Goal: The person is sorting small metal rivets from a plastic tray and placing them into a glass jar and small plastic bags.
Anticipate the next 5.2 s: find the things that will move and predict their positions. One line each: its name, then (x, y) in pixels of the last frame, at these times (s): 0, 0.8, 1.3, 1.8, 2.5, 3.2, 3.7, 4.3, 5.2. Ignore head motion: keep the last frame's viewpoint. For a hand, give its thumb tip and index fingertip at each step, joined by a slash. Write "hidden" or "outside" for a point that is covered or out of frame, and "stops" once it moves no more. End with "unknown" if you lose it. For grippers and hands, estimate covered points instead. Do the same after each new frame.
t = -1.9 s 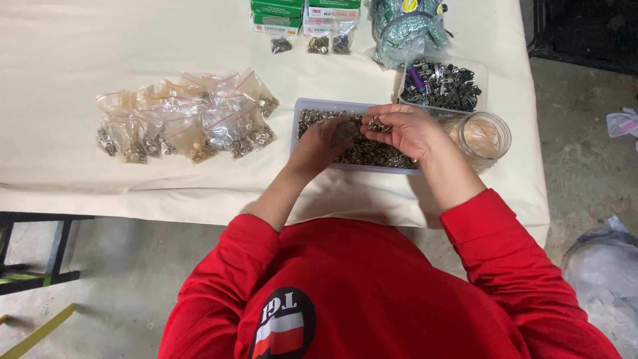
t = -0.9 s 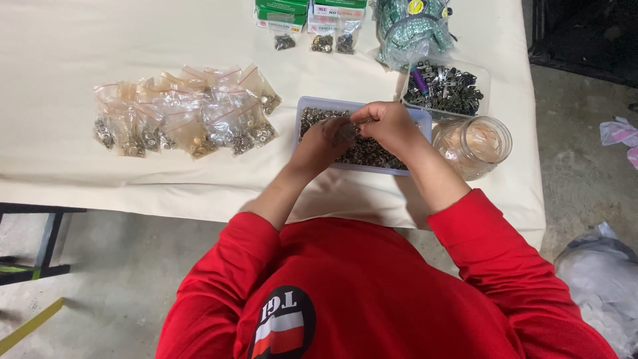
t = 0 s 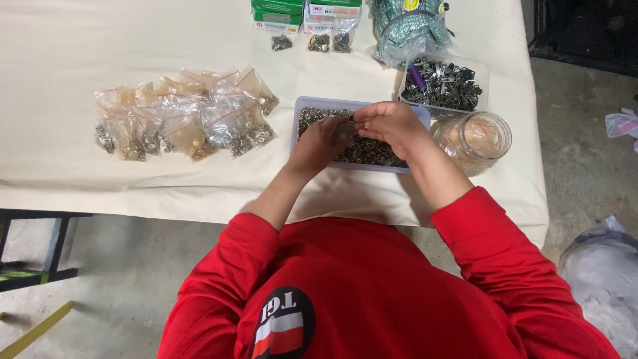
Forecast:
handful of metal rivets: hidden hidden hidden hidden (380, 132) (363, 121) (365, 124) (368, 124) (357, 124)
right hand: (368, 125)/(357, 116) (364, 126)/(347, 112) (359, 120)/(342, 107) (374, 160)/(368, 143) (387, 133)/(381, 121) (361, 125)/(359, 115) (368, 125)/(366, 116) (371, 121)/(368, 112) (362, 127)/(355, 117)

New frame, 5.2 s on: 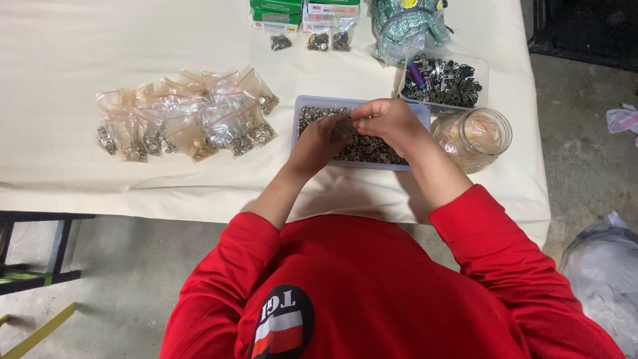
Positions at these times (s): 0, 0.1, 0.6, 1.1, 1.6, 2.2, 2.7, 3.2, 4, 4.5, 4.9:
small clear zip bag: (342, 130) (341, 130) (340, 130) (342, 129) (342, 130) (341, 127) (340, 128) (341, 131) (345, 124) (357, 128) (358, 125)
left hand: (352, 135)/(348, 114) (352, 136)/(348, 115) (353, 139)/(349, 116) (352, 137)/(347, 115) (351, 137)/(346, 116) (352, 136)/(347, 116) (354, 138)/(349, 117) (353, 142)/(349, 118) (351, 134)/(353, 111) (366, 155)/(366, 139) (357, 163)/(361, 141)
right hand: (362, 125)/(354, 115) (358, 124)/(350, 115) (356, 125)/(351, 115) (365, 122)/(351, 112) (375, 92)/(358, 90) (366, 150)/(366, 135) (377, 130)/(374, 123) (357, 129)/(352, 120) (358, 127)/(353, 122) (371, 110)/(366, 112) (371, 106)/(360, 108)

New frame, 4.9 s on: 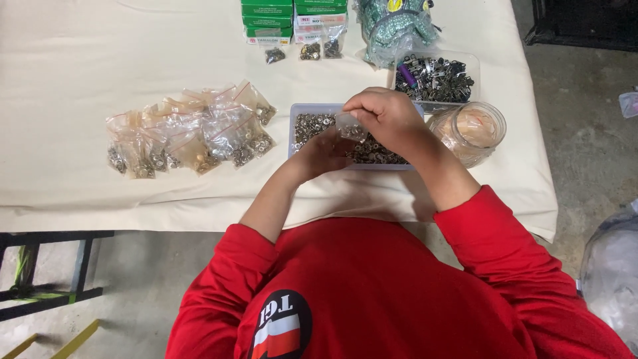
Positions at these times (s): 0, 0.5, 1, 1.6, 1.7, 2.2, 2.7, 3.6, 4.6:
small clear zip bag: (350, 127) (346, 127) (364, 105) (354, 142) (346, 152) (186, 141) (165, 159) stops
left hand: (352, 164)/(355, 142) (356, 151)/(354, 153) (340, 146)/(347, 139) (362, 165)/(356, 126) (357, 161)/(358, 146) (195, 147)/(200, 142) (165, 174)/(159, 166) (140, 152)/(116, 139) (354, 160)/(361, 164)
right hand: (355, 108)/(345, 110) (359, 105)/(349, 94) (384, 89)/(384, 78) (360, 133)/(348, 120) (352, 140)/(338, 132) (397, 150)/(391, 130) (424, 143)/(421, 121) (481, 123)/(473, 132) (354, 205)/(351, 191)

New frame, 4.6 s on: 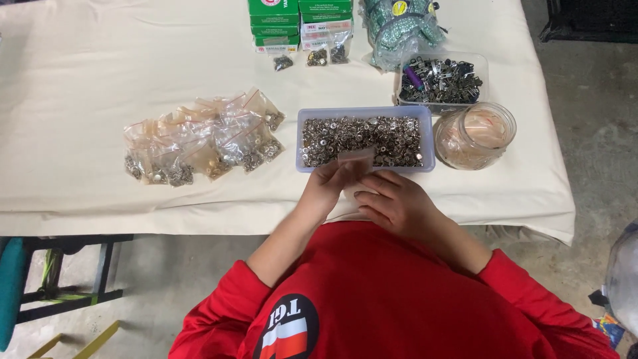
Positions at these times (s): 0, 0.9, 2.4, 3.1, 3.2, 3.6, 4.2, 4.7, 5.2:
small clear zip bag: (355, 167) (358, 197) (333, 125) (340, 132) stops
handful of metal rivets: hidden hidden hidden (377, 139) (378, 133) (381, 126) (365, 124) (365, 121) (373, 121)
left hand: (358, 163)/(365, 167) (367, 196)/(376, 184) (343, 129)/(333, 108) (353, 144)/(343, 118) (353, 145)/(343, 119) (354, 146)/(348, 120) (355, 145)/(347, 120) (360, 145)/(352, 120) (353, 142)/(346, 120)
right hand: (357, 208)/(355, 194) (368, 205)/(361, 194) (352, 158)/(357, 150) (372, 134)/(371, 126) (378, 128)/(375, 121) (376, 122)/(372, 113) (364, 121)/(357, 113) (364, 125)/(357, 116) (374, 122)/(367, 110)

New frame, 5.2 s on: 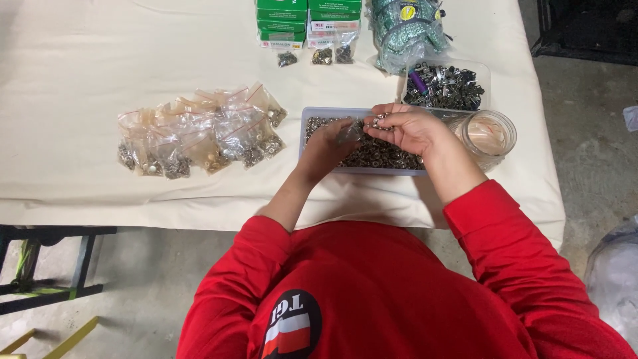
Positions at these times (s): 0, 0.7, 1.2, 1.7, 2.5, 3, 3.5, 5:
handful of metal rivets: (379, 122) (377, 122) (363, 124) (376, 121) (372, 122) (374, 124) (364, 123) (364, 123)
right hand: (379, 123)/(374, 110) (377, 123)/(368, 111) (363, 123)/(360, 117) (375, 125)/(365, 114) (373, 127)/(363, 117) (372, 122)/(364, 112) (365, 127)/(356, 117) (364, 126)/(355, 115)

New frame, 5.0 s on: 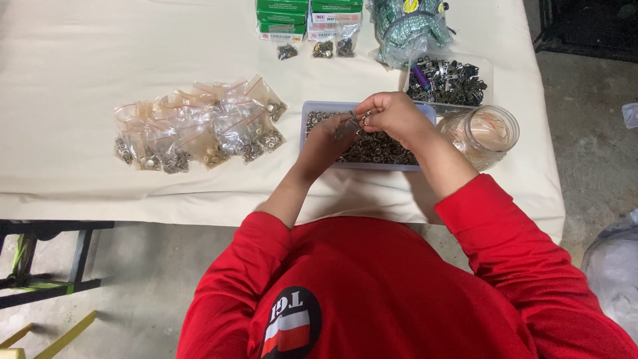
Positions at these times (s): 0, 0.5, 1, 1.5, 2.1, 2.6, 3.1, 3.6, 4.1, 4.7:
handful of metal rivets: (366, 118) (376, 117) (361, 119) (377, 115) (379, 116) hidden hidden hidden hidden hidden
handful of metal rivets: hidden hidden hidden hidden hidden hidden hidden hidden (383, 124) (366, 117)
right hand: (366, 121)/(357, 110) (376, 113)/(369, 103) (368, 120)/(356, 110) (380, 118)/(371, 104) (380, 116)/(372, 102) (363, 117)/(352, 114) (376, 112)/(364, 110) (374, 141)/(369, 137) (383, 118)/(377, 113) (365, 119)/(358, 111)

